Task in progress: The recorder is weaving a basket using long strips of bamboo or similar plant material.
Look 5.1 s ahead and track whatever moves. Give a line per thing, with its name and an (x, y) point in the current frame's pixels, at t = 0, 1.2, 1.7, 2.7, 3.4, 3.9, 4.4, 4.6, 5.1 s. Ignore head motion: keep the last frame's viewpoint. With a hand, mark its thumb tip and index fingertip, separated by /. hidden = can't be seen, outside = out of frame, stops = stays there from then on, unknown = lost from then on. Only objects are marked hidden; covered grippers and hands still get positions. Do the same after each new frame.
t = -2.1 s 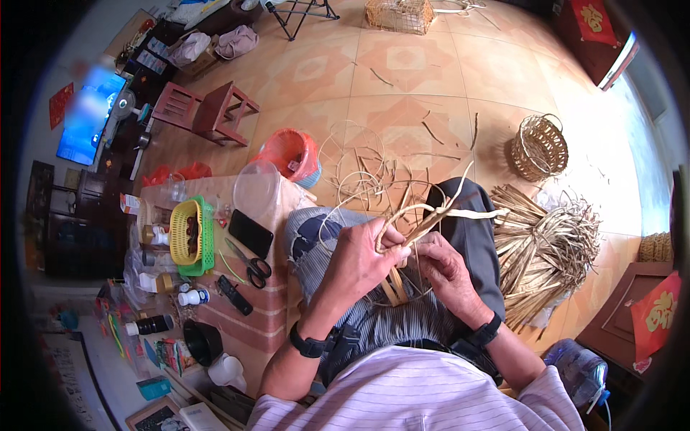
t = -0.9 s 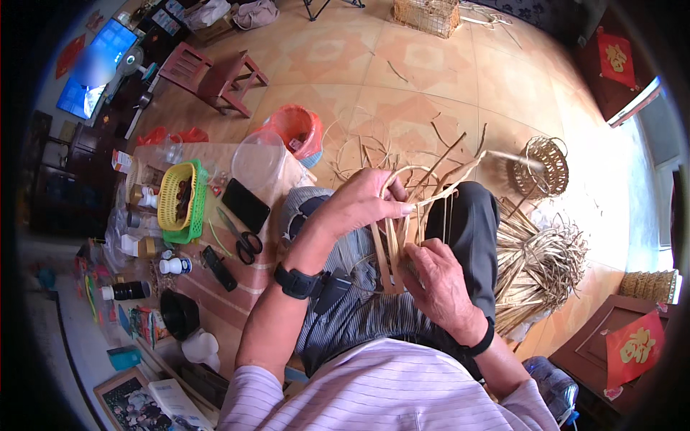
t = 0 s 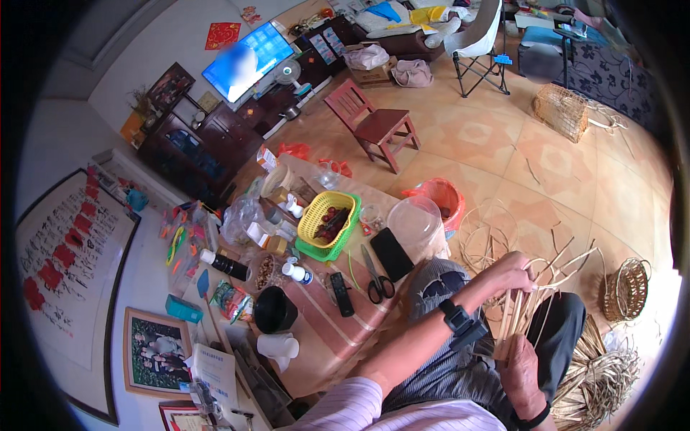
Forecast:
partly woven basket frame with strips: (524, 307) (529, 279) (528, 283) (516, 324) (516, 328) (518, 329) (520, 325) (524, 321) (512, 338)
left hand: (533, 287)/(528, 285) (524, 244)/(521, 243) (519, 240)/(518, 239) (525, 312)/(520, 305) (522, 320)/(519, 308) (516, 328)/(514, 319) (516, 324)/(512, 317) (516, 327)/(512, 321) (509, 338)/(503, 334)
right hand: (501, 357)/(506, 339) (547, 329)/(549, 320) (537, 345)/(546, 335) (497, 378)/(500, 380) (497, 380)/(489, 395) (535, 325)/(517, 341) (538, 311)/(513, 333) (518, 334)/(508, 320) (519, 408)/(526, 387)

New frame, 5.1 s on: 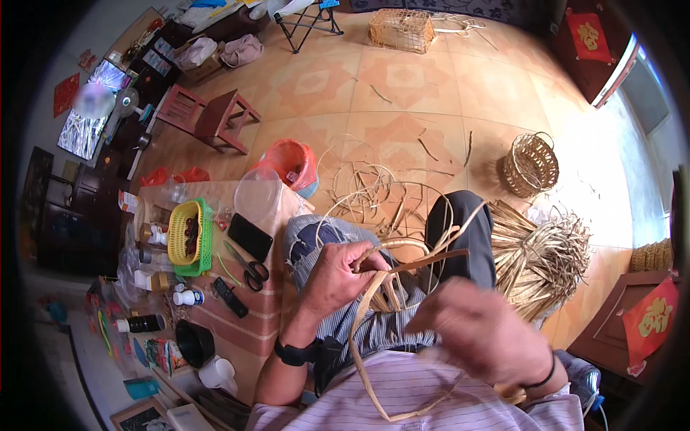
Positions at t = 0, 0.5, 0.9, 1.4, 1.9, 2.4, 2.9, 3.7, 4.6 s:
left hand: (389, 272)/(381, 269) (380, 264)/(371, 259) (385, 272)/(363, 272) (378, 266)/(368, 251) (391, 272)/(380, 259) (389, 273)/(382, 266) (391, 274)/(392, 253) (400, 275)/(395, 254) (399, 268)/(387, 264)
right hand: (431, 350)/(423, 326) (389, 234)/(383, 237) (384, 266)/(376, 266) (385, 258)/(387, 248) (398, 203)/(402, 210) (455, 176)/(472, 181) (394, 293)/(403, 274) (421, 258)/(422, 276) (411, 259)/(395, 256)

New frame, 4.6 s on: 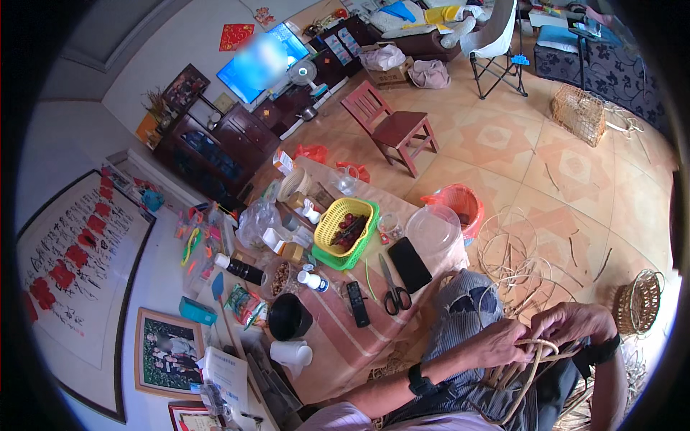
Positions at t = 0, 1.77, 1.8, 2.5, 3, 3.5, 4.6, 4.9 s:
left hand: (528, 357)/(518, 349) (519, 362)/(529, 349) (519, 362)/(529, 349) (521, 357)/(523, 349) (535, 355)/(533, 344) (534, 359)/(528, 346) (533, 358)/(530, 351) (532, 360)/(532, 351)
right hand: (540, 354)/(530, 347) (508, 380)/(523, 372) (509, 380)/(524, 372) (558, 355)/(541, 368) (561, 328)/(559, 325) (535, 355)/(527, 349) (604, 320)/(606, 329) (529, 379)/(538, 364)

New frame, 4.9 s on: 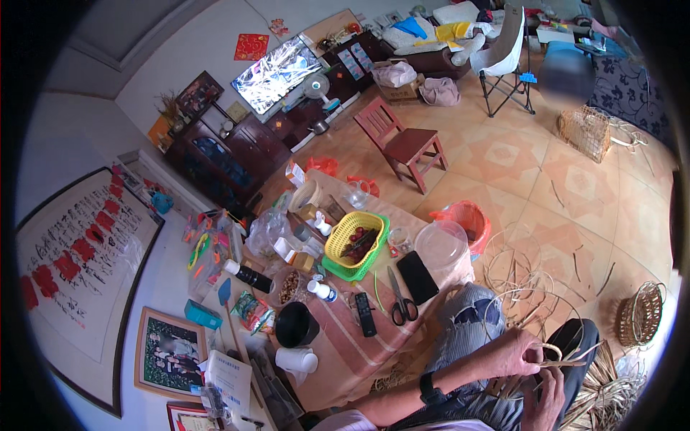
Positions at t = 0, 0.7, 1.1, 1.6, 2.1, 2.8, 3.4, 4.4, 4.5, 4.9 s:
left hand: (535, 369)/(535, 360) (548, 349)/(550, 337) (543, 356)/(546, 345) (541, 350)/(547, 334) (541, 357)/(543, 343) (521, 349)/(529, 328) (528, 344)/(520, 304) (536, 349)/(533, 318) stops
right hand: (531, 387)/(541, 373) (545, 373)/(540, 378) (547, 372)/(541, 386) (546, 369)/(541, 385) (557, 385)/(552, 377) (585, 404)/(578, 416) (565, 421)/(567, 419) (569, 403)/(573, 402) (560, 407)/(564, 406) (550, 409)/(550, 410)

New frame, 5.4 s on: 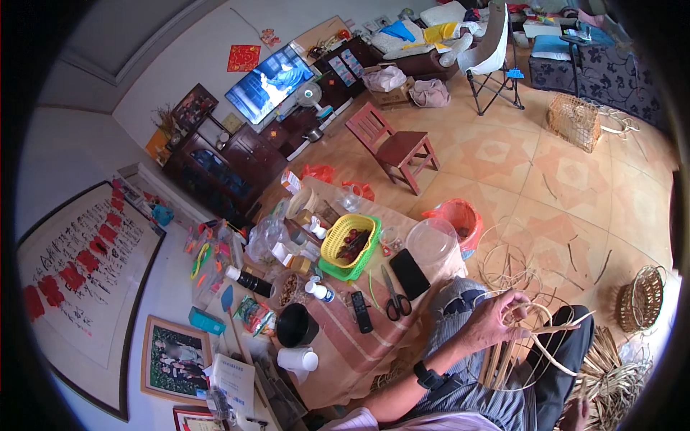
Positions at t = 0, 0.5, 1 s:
left hand: (529, 335)/(526, 303) (530, 331)/(525, 299) (500, 379)/(523, 360)
right hand: (576, 404)/(572, 404) outside/(572, 422) (526, 382)/(521, 377)

